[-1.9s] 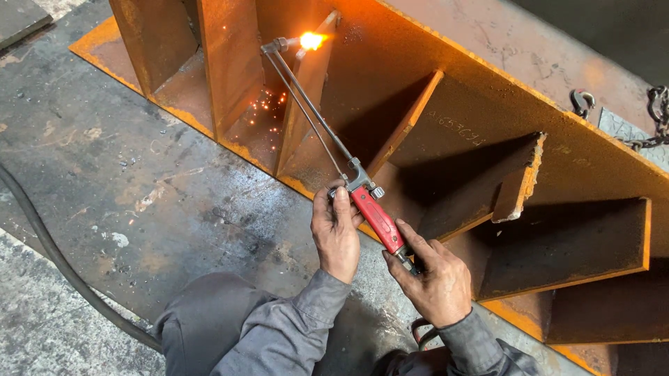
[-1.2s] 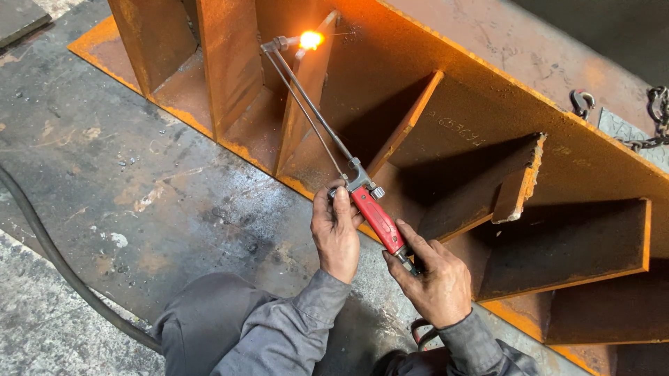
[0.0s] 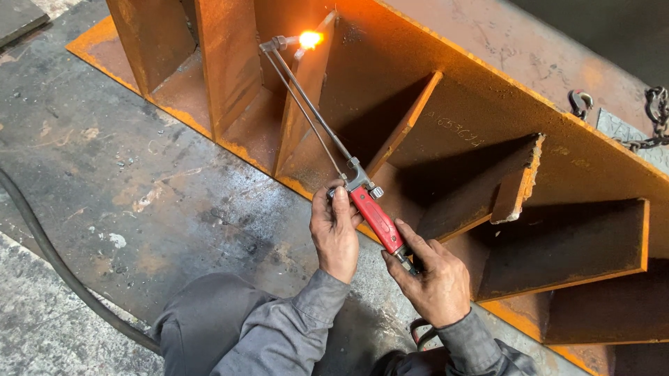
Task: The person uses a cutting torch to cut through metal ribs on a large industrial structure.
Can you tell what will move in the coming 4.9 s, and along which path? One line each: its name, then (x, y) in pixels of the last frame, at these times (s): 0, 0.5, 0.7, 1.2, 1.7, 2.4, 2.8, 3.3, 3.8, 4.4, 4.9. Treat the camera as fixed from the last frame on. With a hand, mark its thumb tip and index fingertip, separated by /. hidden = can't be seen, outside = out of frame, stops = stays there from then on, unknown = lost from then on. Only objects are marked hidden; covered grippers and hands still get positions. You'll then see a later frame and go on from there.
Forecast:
cutting torch with red handle: (359, 181) (358, 181) (359, 181) (359, 179) (359, 179) (358, 180) (359, 179) (370, 174) (386, 161) (379, 159) (377, 162)
left hand: (339, 194)/(342, 183) (339, 193)/(343, 183) (339, 193)/(342, 183) (340, 194)/(342, 183) (339, 193)/(341, 183) (338, 193)/(342, 183) (339, 193)/(342, 183) (364, 193)/(361, 174) (411, 177)/(397, 150) (401, 175)/(398, 152) (397, 176)/(395, 148)
right hand: (387, 259)/(401, 219) (386, 259)/(401, 220) (386, 259)/(401, 220) (386, 258)/(401, 220) (387, 258)/(401, 219) (386, 259)/(400, 219) (387, 258)/(401, 219) (393, 251)/(411, 212) (407, 248)/(409, 225) stops

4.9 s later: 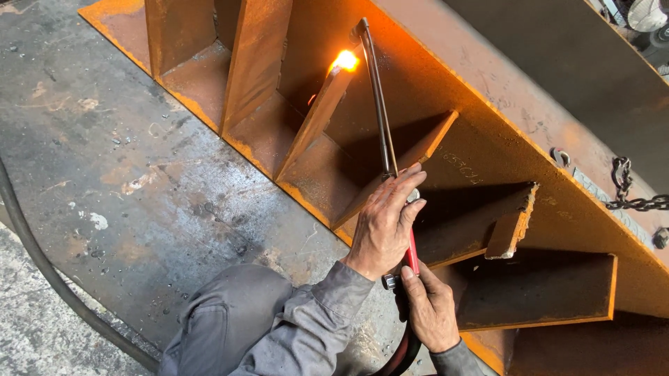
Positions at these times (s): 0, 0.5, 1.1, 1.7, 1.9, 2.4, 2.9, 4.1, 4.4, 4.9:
cutting torch with red handle: (395, 185) (391, 184) (390, 184) (390, 182) (390, 183) (395, 185) (412, 208) (432, 239) (416, 235) (431, 197)
left hand: (420, 202)/(421, 175) (420, 201)/(417, 187) (420, 201)/(415, 188) (420, 201)/(414, 187) (421, 201)/(415, 187) (425, 206)/(419, 191) (434, 231)/(439, 214) (435, 257)/(429, 231) (416, 245)/(410, 220) (453, 211)/(449, 190)
right hand: (406, 272)/(405, 253) (404, 272)/(403, 253) (404, 272)/(403, 254) (403, 272)/(401, 252) (402, 272)/(403, 253) (408, 277)/(408, 255) (409, 295)/(423, 264) (437, 340)/(446, 292) (424, 322)/(431, 281) (435, 280)/(430, 261)

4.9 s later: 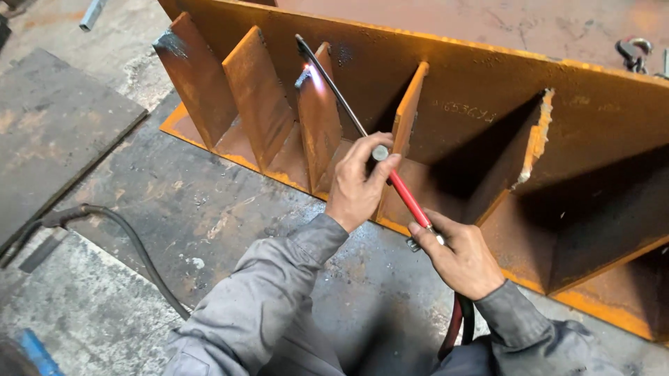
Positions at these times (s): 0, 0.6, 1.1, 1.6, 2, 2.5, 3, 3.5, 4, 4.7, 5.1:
cutting torch with red handle: (378, 154) (364, 153) stops
left hand: (393, 158)/(387, 141) (385, 161)/(375, 146) (386, 161)/(375, 148) (389, 163)/(376, 148) (387, 162)/(374, 149) (387, 163)/(374, 149) (387, 163)/(373, 150) (386, 162)/(373, 151) (381, 160)/(374, 141) (384, 162)/(374, 150) (385, 162)/(372, 149)
right hand: (413, 229)/(416, 214) (411, 234)/(412, 221) (409, 234)/(409, 223) (406, 234)/(406, 222) (402, 232)/(401, 220) (400, 232)/(399, 222) stops

